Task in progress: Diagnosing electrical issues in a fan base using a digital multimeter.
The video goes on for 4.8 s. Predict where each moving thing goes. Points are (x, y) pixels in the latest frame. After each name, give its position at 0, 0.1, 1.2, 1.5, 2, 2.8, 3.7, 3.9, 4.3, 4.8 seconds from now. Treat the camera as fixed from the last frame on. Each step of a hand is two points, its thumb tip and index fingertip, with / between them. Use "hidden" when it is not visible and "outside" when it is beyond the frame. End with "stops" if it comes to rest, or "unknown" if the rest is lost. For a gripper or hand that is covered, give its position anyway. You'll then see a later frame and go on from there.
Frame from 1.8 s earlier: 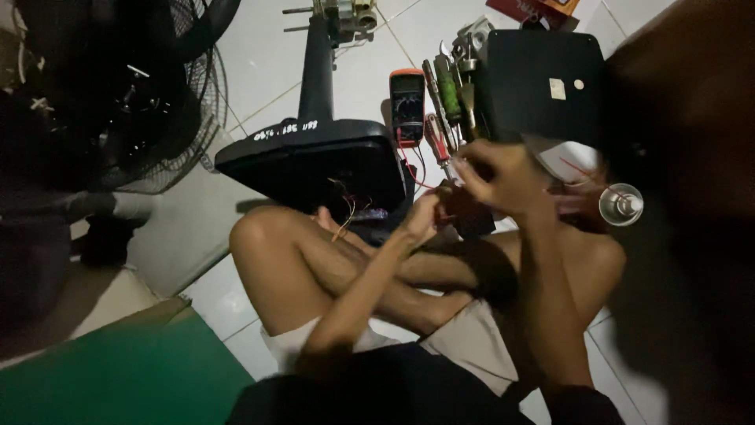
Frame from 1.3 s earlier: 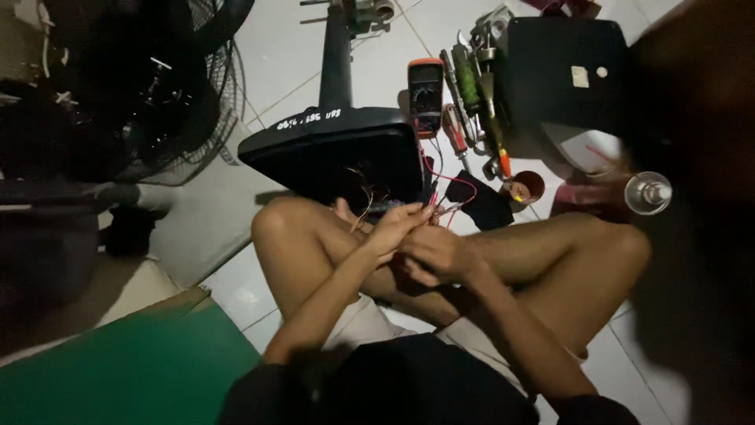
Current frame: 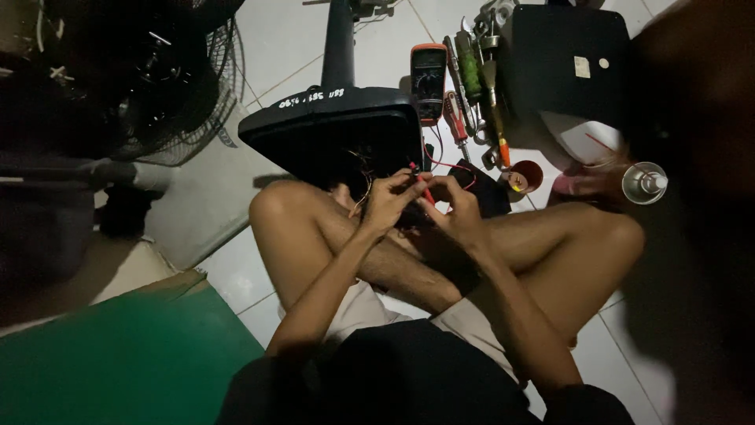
red test probe with lead: (425, 192) (425, 184) (571, 182) (450, 214) (359, 156) (477, 172) (487, 216) (451, 200) (450, 188) (331, 182)
black test probe with lead: (407, 181) (404, 182) (455, 181) (472, 181) (518, 165) (490, 197) (503, 159) (507, 168) (482, 158) (476, 164)
left hand: (429, 181)/(428, 180) (427, 180)/(427, 180) (366, 191)/(363, 172) (476, 190)/(480, 173) (381, 146)/(390, 150) (500, 175)/(505, 173) (441, 123)/(457, 117) (501, 164)/(511, 154) (462, 193)/(471, 183) (334, 191)/(341, 202)
right hand: (418, 202)/(426, 183) (422, 200)/(429, 180) (562, 189)/(556, 180) (460, 211)/(463, 202) (525, 185)/(529, 172) (459, 214)/(468, 202) (482, 219)/(479, 209) (457, 210)/(461, 199) (461, 188)/(467, 174) (532, 185)/(531, 175)

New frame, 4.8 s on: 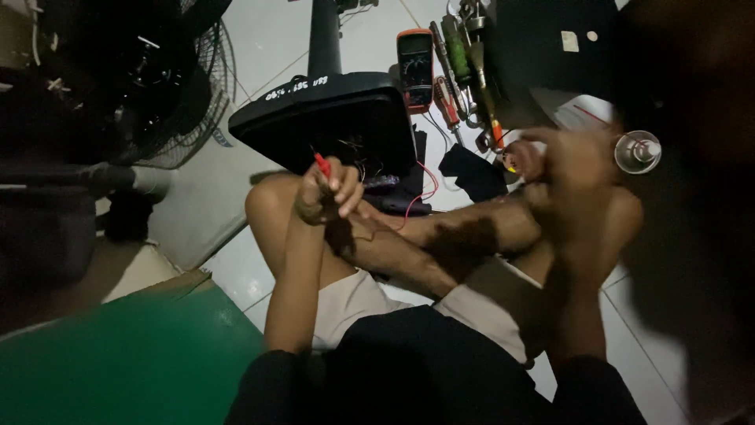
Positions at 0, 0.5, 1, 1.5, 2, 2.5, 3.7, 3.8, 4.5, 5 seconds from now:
red test probe with lead: (323, 166) (346, 170) (362, 157) (367, 158) (386, 192) (387, 185) stops
black test probe with lead: (467, 141) (463, 146) (459, 152) (437, 171) (420, 167) (446, 175) (426, 180) stops
grey fan switch block with magenta buttons: (382, 182) (388, 179) (410, 167) (400, 181) (394, 175) stops
left hand: (326, 176)/(334, 186) (346, 175)/(358, 179) (359, 165)/(371, 170) (367, 162)/(379, 167) (384, 191)/(380, 190) (383, 187)/(380, 186) (379, 185)/(374, 181) (379, 183)/(375, 181) (372, 188)/(375, 186) (371, 189)/(374, 183)
right hand: (522, 155)/(521, 146) (398, 187)/(397, 177) (437, 164)/(440, 167) (421, 176)/(427, 174) (407, 173)/(414, 168) (442, 182)/(428, 176) (418, 181)/(408, 170) stops

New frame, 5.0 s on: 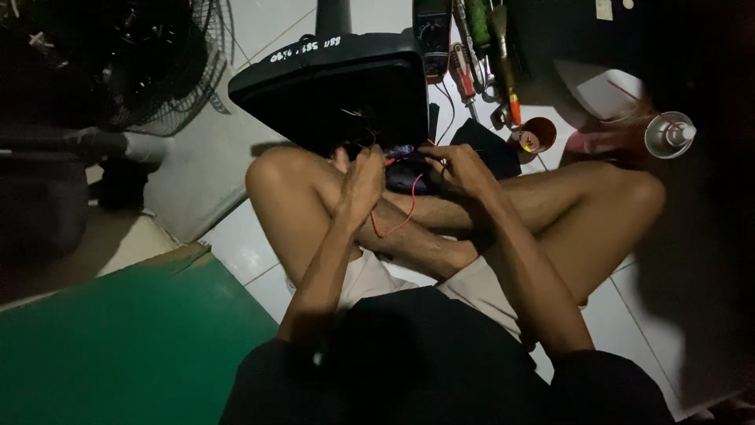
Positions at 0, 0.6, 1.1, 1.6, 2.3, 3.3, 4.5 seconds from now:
red test probe with lead: (389, 162) (390, 161) (390, 164) (391, 162) (390, 144) stops
black test probe with lead: (434, 159) (434, 159) (434, 159) (441, 156) (450, 144) (439, 149) (437, 147)
left hand: (374, 167)/(378, 161) (379, 175)/(378, 166) (378, 176)/(379, 168) (377, 174)/(380, 162) (396, 161)/(382, 156) (398, 135)/(399, 164) (387, 129)/(388, 169)
right hand: (429, 160)/(416, 149) (429, 162)/(417, 153) (427, 162)/(417, 152) (432, 162)/(421, 152) (436, 151)/(435, 139) stops

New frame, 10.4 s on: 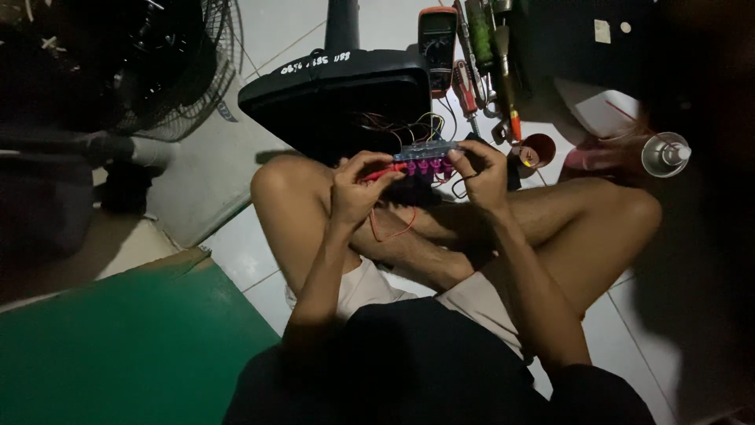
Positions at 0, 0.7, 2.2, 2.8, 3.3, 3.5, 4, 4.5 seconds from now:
black test probe with lead: (472, 158) (471, 159) (501, 145) (480, 166) (480, 165) (479, 165) (479, 164) (463, 176)
left hand: (402, 171)/(394, 160) (398, 171)/(395, 144) (402, 164)/(401, 157) stops
right hand: (447, 150)/(449, 148) (444, 153)/(446, 146) (533, 127)/(486, 136) (469, 161)/(468, 151) (468, 159)/(468, 150) (467, 160)/(467, 152) (467, 159)/(467, 151) (438, 177)/(443, 170)

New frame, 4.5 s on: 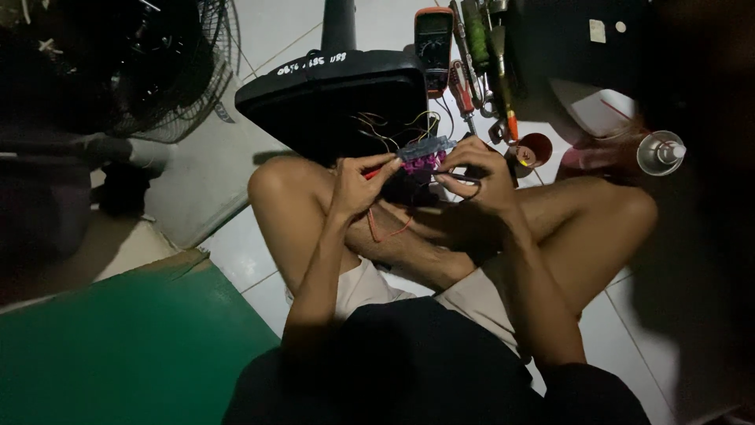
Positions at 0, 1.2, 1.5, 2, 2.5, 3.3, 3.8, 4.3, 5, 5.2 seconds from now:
black test probe with lead: (460, 176) (457, 174) (455, 174) (456, 174) (477, 156) (466, 153) (476, 147) (484, 143) (477, 137) (478, 141)
right hand: (435, 177)/(439, 169) (432, 172)/(438, 167) (432, 172)/(438, 167) (433, 173)/(439, 166) (456, 159)/(458, 149) (439, 151)/(445, 143) (460, 144)/(461, 145) (460, 141)/(462, 143) (459, 134)/(461, 137) (470, 132)/(468, 136)

